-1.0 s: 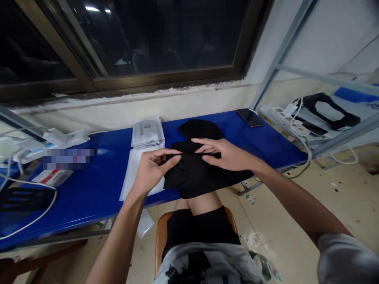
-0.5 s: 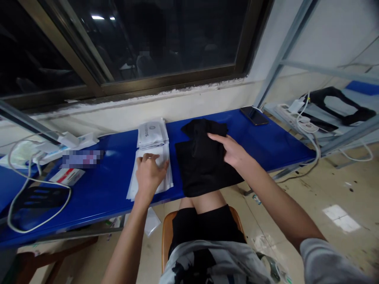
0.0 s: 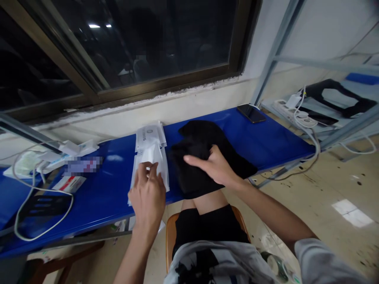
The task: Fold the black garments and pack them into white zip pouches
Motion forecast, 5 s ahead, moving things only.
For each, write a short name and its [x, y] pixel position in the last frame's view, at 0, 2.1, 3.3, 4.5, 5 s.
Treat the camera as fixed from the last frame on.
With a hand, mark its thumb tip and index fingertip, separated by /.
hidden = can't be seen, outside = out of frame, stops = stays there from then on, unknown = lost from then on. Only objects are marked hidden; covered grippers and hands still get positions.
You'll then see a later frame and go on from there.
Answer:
white zip pouch: [150, 164] [181, 183] [154, 207] [144, 134] [149, 138]
left hand: [156, 174]/[157, 165] [181, 184]/[170, 169] [180, 175]/[186, 170] [125, 126]/[130, 128] [137, 137]/[139, 131]

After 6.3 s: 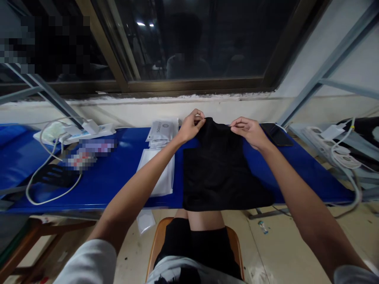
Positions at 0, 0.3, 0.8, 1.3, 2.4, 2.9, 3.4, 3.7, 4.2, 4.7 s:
black fabric garment: [220, 166] [221, 174] [223, 175] [225, 182] [219, 183] [221, 178] [222, 174] [226, 155] [231, 170] [213, 170]
left hand: [205, 122]/[205, 120] [202, 146]/[205, 145] [211, 159]/[215, 151] [201, 177]/[209, 171] [210, 176]/[216, 165] [214, 164]/[219, 163] [213, 172]/[218, 162] [213, 150]/[222, 149] [218, 190]/[225, 185] [221, 193]/[223, 188]
right hand: [231, 130]/[232, 128] [253, 151]/[248, 152] [235, 151]/[232, 149] [250, 174]/[240, 168] [232, 173]/[224, 161] [239, 174]/[230, 162] [234, 172]/[225, 148] [255, 157]/[244, 153] [260, 169]/[251, 170] [202, 156]/[201, 151]

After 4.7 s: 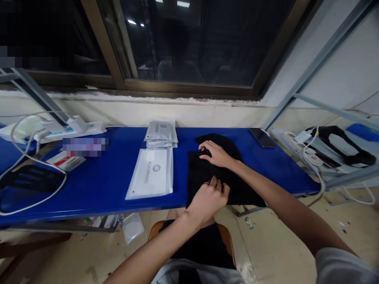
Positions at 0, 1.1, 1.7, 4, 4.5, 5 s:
black fabric garment: [210, 170] [218, 167] [205, 178] hidden [206, 187] hidden
white zip pouch: [152, 173] [152, 173] [152, 173] [192, 188] [195, 188] [187, 190]
left hand: [220, 190]/[221, 185] [210, 159]/[214, 144] [196, 168]/[199, 161] [188, 177]/[186, 172] [201, 194]/[188, 177] [200, 194]/[183, 175]
right hand: [200, 156]/[199, 151] [232, 154]/[227, 146] [223, 168]/[218, 169] unknown

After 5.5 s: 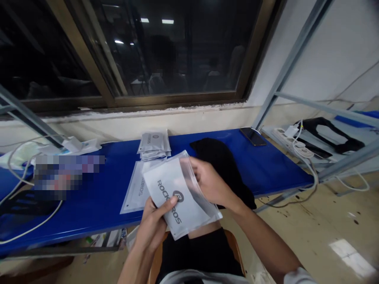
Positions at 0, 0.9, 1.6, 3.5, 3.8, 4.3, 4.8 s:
black fabric garment: [222, 164] [222, 164] [222, 164] [222, 164] [212, 172] [215, 178] [212, 166]
white zip pouch: [179, 195] [206, 186] [206, 175] [161, 137] stops
left hand: [175, 194]/[170, 188] [208, 185]/[213, 176] [177, 167]/[177, 166] [186, 127]/[187, 124] [197, 137]/[195, 135] [202, 156]/[200, 156] [199, 155]/[203, 147]
right hand: [183, 178]/[178, 163] [211, 181]/[209, 180] [232, 160]/[232, 165] [227, 144]/[227, 143] [214, 142]/[217, 141] [231, 156]/[227, 155] [227, 149]/[225, 149]

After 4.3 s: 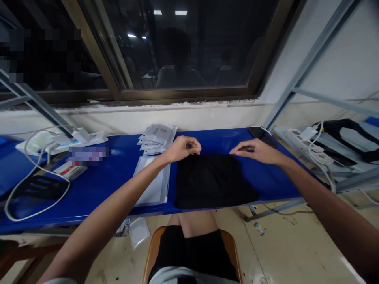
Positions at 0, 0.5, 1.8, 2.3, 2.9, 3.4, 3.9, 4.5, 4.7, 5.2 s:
black fabric garment: [213, 180] [213, 167] [210, 178] [210, 178] [210, 178] [210, 178] [216, 176] [216, 152] [209, 168] [212, 174]
white zip pouch: [161, 133] [161, 133] [161, 133] [177, 117] [154, 132] [158, 131] stops
left hand: [203, 155]/[201, 155] [200, 154]/[205, 145] [156, 127]/[150, 122] [157, 133]/[153, 131] [150, 130]/[151, 129] [146, 126]/[147, 119] [204, 165]/[206, 166] [192, 152]/[197, 149] [189, 177]/[198, 175] [205, 199]/[215, 188]
right hand: [235, 157]/[230, 156] [231, 150]/[228, 149] [203, 138]/[205, 137] [185, 119]/[189, 115] [162, 157]/[157, 131] [195, 142]/[190, 136] [239, 174]/[234, 166] [233, 155]/[228, 148] [241, 176]/[229, 173] [233, 170]/[233, 169]

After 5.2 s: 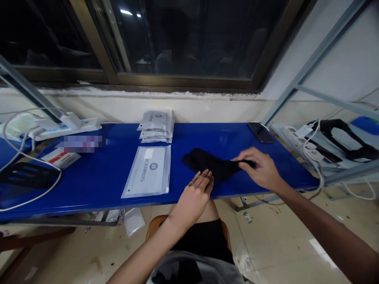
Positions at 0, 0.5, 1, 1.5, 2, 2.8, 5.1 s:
black fabric garment: [213, 166] [202, 168] [205, 166] [208, 179] [201, 195] [211, 176] hidden
white zip pouch: [149, 170] [149, 170] [149, 170] [149, 170] [149, 170] [150, 168] [193, 187]
left hand: [206, 189]/[216, 180] [207, 190]/[212, 186] [193, 171]/[201, 166] [194, 179]/[200, 160] [207, 188]/[214, 183] [165, 168]/[164, 160] [193, 189]/[184, 177]
right hand: [236, 161]/[236, 161] [187, 162]/[188, 159] [217, 181]/[202, 176] [215, 170]/[208, 165] [212, 209]/[199, 177] [208, 172]/[205, 168] unknown

